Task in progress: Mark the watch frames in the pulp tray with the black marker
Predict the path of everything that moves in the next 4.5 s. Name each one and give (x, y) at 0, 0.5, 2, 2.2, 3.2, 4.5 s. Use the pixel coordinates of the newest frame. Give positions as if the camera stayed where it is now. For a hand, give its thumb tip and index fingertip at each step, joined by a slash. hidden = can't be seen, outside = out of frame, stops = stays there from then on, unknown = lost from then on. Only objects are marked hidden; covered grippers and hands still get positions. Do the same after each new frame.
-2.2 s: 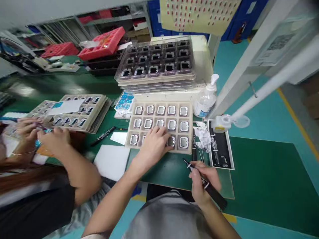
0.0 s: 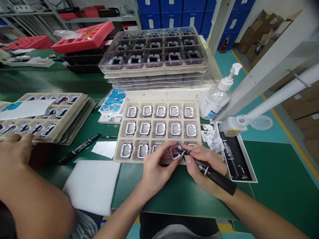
black marker: (207, 171) (207, 171) (206, 171) (206, 171) (210, 179) (213, 184)
right hand: (187, 157)/(191, 162) (188, 155)/(190, 160) (188, 154)/(189, 158) (187, 155)/(189, 159) (188, 162)/(190, 167) (190, 169)/(192, 175)

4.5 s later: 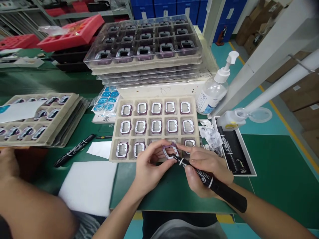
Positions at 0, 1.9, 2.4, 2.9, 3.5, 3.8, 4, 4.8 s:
black marker: (209, 181) hidden hidden (233, 156) (233, 157) (229, 153) (226, 152) (216, 147)
purple and silver watch frame: (189, 143) (193, 148) (187, 138) (180, 125) (188, 134) (188, 132) (187, 131) (177, 123)
left hand: (175, 159)/(171, 145) (197, 152)/(196, 137) unknown

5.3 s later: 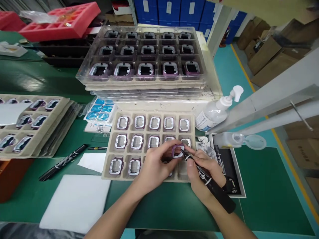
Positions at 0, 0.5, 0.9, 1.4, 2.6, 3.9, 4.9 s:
black marker: (207, 180) (207, 181) (207, 180) (207, 180) (206, 179) (207, 177) (213, 189)
right hand: (188, 160)/(190, 167) (187, 159)/(190, 163) (187, 158)/(189, 162) (187, 159)/(189, 161) (188, 159)/(190, 161) (188, 158)/(190, 160) (190, 165)/(195, 168)

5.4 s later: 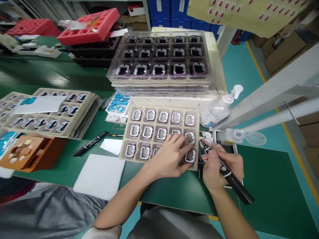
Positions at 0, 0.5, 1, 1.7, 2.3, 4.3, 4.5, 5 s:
black marker: (227, 173) (228, 174) (228, 175) (236, 181) (235, 181) (218, 172) (213, 163) (209, 155)
purple and silver watch frame: (190, 156) (186, 157) (189, 157) (183, 173) (182, 176) (186, 158) stops
purple and silver watch frame: (135, 130) (135, 130) (135, 130) (135, 130) (135, 130) (149, 137) (164, 134) (171, 135)
left hand: (191, 162)/(194, 144) (185, 155)/(186, 140) (188, 163)/(190, 151) (187, 183)/(183, 164) (186, 185)/(184, 170) (152, 132)/(154, 126) (168, 132)/(173, 125) (178, 145)/(174, 123)
right hand: (210, 151)/(215, 156) (211, 149)/(207, 158) (211, 153)/(217, 156) (219, 159)/(225, 165) (219, 158)/(225, 164) (199, 151)/(206, 154) (194, 145)/(200, 148) (193, 139)/(197, 143)

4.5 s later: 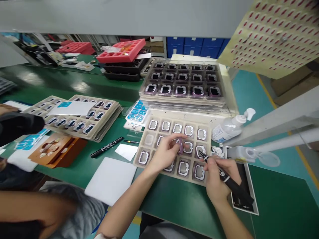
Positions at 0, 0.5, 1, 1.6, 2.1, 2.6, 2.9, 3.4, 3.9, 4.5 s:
black marker: (227, 179) (222, 170) (213, 172) (211, 170) (211, 169) (211, 169) (211, 170) (211, 169) (215, 174) (215, 174)
purple and silver watch frame: (178, 145) (186, 146) (190, 149) (189, 149) (189, 149) (190, 149) (190, 149) (190, 148) (193, 148) (193, 149)
left hand: (182, 143)/(186, 138) (191, 157)/(189, 135) (191, 157)/(190, 145) (187, 155)/(191, 145) (186, 154)/(191, 145) (187, 154)/(192, 145) (187, 154)/(192, 145) (188, 155)/(192, 144) (194, 157)/(192, 144) (194, 158)/(192, 145)
right hand: (208, 159)/(213, 163) (207, 153)/(210, 157) (197, 158)/(202, 158) (196, 155)/(199, 155) (197, 154)/(199, 155) (197, 154)/(198, 154) (197, 154)/(198, 154) (197, 153)/(198, 155) (199, 158)/(202, 157) (199, 157)/(202, 158)

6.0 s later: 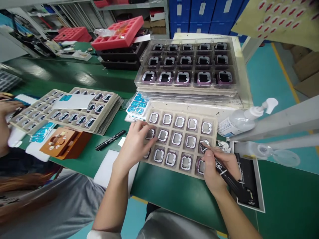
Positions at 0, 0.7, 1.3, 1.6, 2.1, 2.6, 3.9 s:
black marker: (224, 171) (223, 174) (218, 171) (219, 171) (218, 171) stops
purple and silver watch frame: (163, 135) (163, 136) (192, 148) stops
left hand: (157, 138)/(157, 128) (167, 144)/(166, 131) (193, 152)/(195, 142) (192, 152)/(195, 143) (193, 152)/(195, 143) (193, 152)/(196, 144) (193, 154)/(194, 142)
right hand: (204, 153)/(210, 156) (204, 153)/(209, 154) (202, 152)/(203, 157) (202, 152)/(204, 155) (202, 152)/(203, 155) (201, 152)/(202, 155) (201, 154)/(203, 157)

